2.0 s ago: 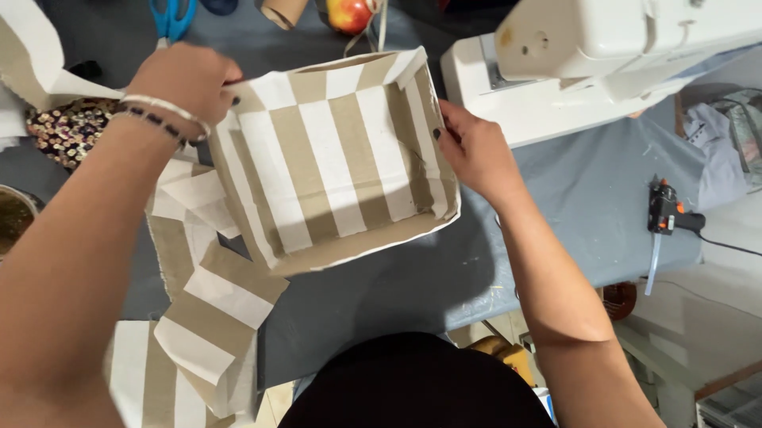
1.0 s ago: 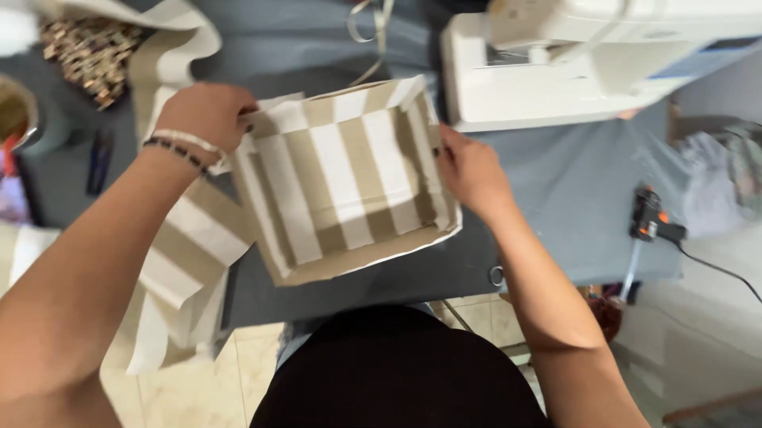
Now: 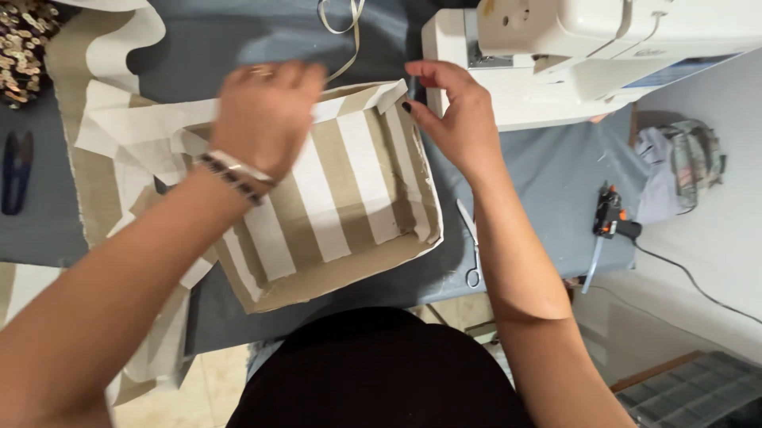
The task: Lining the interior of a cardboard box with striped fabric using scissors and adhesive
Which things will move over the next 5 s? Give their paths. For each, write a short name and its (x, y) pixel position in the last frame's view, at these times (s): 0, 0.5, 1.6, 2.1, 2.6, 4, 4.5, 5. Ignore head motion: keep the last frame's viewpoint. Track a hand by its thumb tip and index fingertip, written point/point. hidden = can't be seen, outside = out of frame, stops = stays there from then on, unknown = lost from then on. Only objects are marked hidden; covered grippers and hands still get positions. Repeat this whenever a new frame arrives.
cardboard box lined with striped fabric: (319, 196) (319, 202) (429, 221) stops
rectangular strip of striped fabric: (149, 128) (149, 128) outside (720, 299) (650, 200) (524, 199) (522, 206) (521, 211)
left hand: (306, 97)/(308, 85) (379, 89)/(380, 89) outside outside (611, 237)/(618, 231) (543, 249)/(548, 241) (541, 263)/(544, 256) (536, 256)/(533, 255)
right hand: (413, 106)/(409, 69) (407, 93)/(407, 91) (731, 300)/outside outside (687, 270)/(698, 267) (564, 271)/(554, 265) (557, 270)/(558, 264) (555, 264)/(554, 261)

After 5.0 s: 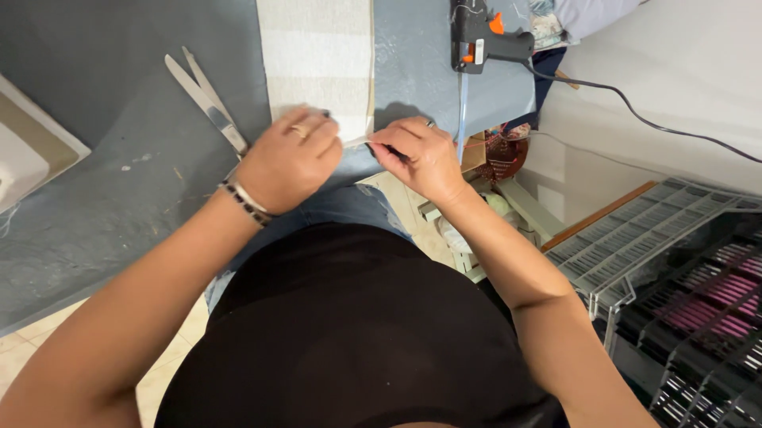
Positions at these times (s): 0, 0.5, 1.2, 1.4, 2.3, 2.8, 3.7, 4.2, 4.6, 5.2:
left hand: (337, 140)/(337, 139) (292, 135)/(271, 138) (291, 127)/(263, 126) (292, 127)/(264, 124) (334, 209)/(314, 140) (357, 215)/(343, 150) (352, 204)/(332, 136) (343, 209)/(322, 135) (323, 208)/(301, 134) (327, 205)/(302, 134)
right hand: (372, 146)/(371, 140) (369, 136)/(375, 138) (369, 128)/(378, 131) (368, 130)/(378, 131) (367, 131)/(379, 132) (365, 133)/(378, 133) (363, 133)/(376, 134) (362, 133)/(375, 132) (362, 146)/(343, 140) (385, 148)/(370, 137)

